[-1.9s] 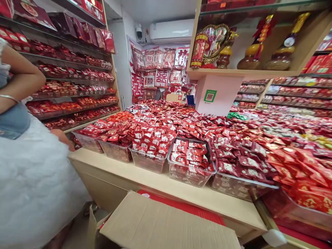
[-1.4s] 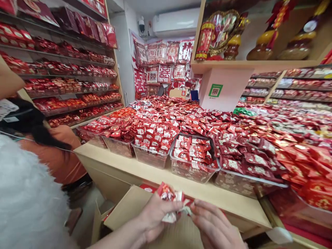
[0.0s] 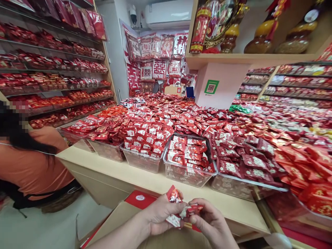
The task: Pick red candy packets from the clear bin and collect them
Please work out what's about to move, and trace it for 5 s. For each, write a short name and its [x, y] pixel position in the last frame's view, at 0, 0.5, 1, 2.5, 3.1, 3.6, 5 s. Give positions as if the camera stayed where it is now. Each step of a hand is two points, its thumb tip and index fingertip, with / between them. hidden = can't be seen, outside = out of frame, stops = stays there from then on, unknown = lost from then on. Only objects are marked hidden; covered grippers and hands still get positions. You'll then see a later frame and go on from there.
bunch of red and white candy packets: [175, 205] [176, 215] [177, 217] hidden hidden hidden hidden
red and white candy packet: [192, 209] [208, 151] [196, 158] hidden hidden hidden hidden
left hand: [188, 207]/[183, 202] [191, 222]/[184, 212] [191, 222]/[184, 214] [170, 160]/[173, 162] [168, 164]/[170, 165] [177, 147]/[178, 143] [170, 163]/[172, 159]
right hand: [194, 218]/[190, 208] [209, 151]/[210, 154] [200, 162]/[199, 160] [194, 148]/[192, 144] [180, 151]/[179, 151] [183, 138]/[183, 134] [181, 146]/[184, 144]

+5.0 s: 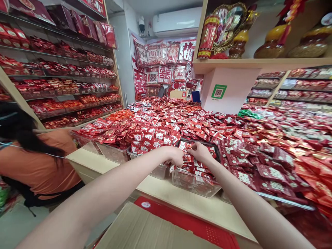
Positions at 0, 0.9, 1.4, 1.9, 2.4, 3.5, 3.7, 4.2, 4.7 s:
bunch of red and white candy packets: hidden hidden [180, 215] [178, 232] [175, 223] [179, 231] [180, 230] [180, 226] [181, 221]
left hand: [179, 168]/[180, 164] [183, 164]/[190, 158] [185, 200]/[183, 191] [185, 206]/[189, 203] [175, 198]/[181, 202] [185, 217]/[187, 215] [187, 220]/[187, 217] [187, 217]/[187, 216] [186, 210]/[187, 208]
right hand: [189, 150]/[192, 148] [197, 151]/[198, 154] [182, 229]/[180, 212] [183, 220]/[182, 219] [208, 174]/[203, 172] [211, 177]/[211, 178] [211, 177]/[209, 180] [207, 178]/[205, 180] [209, 178]/[203, 176]

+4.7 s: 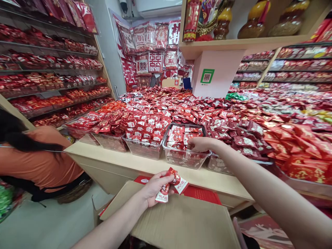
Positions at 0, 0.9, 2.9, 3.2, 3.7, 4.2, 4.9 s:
bunch of red and white candy packets: [171, 185] [165, 147] hidden hidden hidden hidden hidden
left hand: [174, 176]/[176, 176] [174, 142]/[173, 139] unknown
right hand: [195, 152]/[190, 152] [194, 151]/[189, 146] [198, 137]/[196, 138] [196, 142]/[194, 143] [198, 145]/[197, 146] [198, 146]/[196, 146] [194, 147]/[192, 147]

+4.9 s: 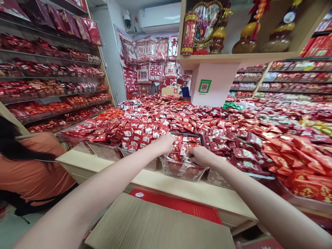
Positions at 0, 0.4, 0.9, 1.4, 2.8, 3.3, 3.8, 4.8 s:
red and white candy packet: hidden hidden [175, 141] [179, 146] [194, 147] [194, 138] [193, 149] hidden
left hand: [173, 147]/[173, 144] [170, 151]/[172, 150] [172, 135]/[177, 131] [178, 139]/[179, 142] [172, 158]/[177, 153] [184, 152]/[185, 153] [184, 157]/[187, 157] unknown
right hand: [192, 157]/[190, 158] [184, 151]/[182, 147] [180, 146]/[179, 143] [181, 149]/[183, 146] [196, 148]/[199, 147] [199, 142]/[200, 140] [199, 150]/[196, 150] [195, 154]/[193, 155]

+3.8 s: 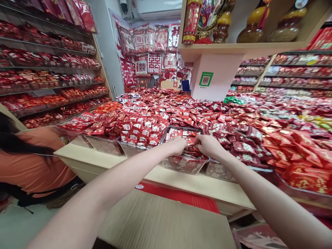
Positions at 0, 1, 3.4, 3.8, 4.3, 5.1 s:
right hand: [199, 145]/[196, 144] [195, 149]/[193, 149] [213, 156]/[212, 150] [207, 176]/[203, 173] [188, 135]/[190, 135] [192, 142]/[194, 143]

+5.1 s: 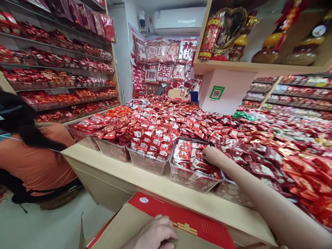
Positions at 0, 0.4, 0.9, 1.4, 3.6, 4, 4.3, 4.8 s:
left hand: [173, 248]/[179, 243] [174, 248]/[179, 242] [197, 153]/[193, 153] unknown
right hand: [204, 155]/[205, 157] [202, 155]/[200, 154] stops

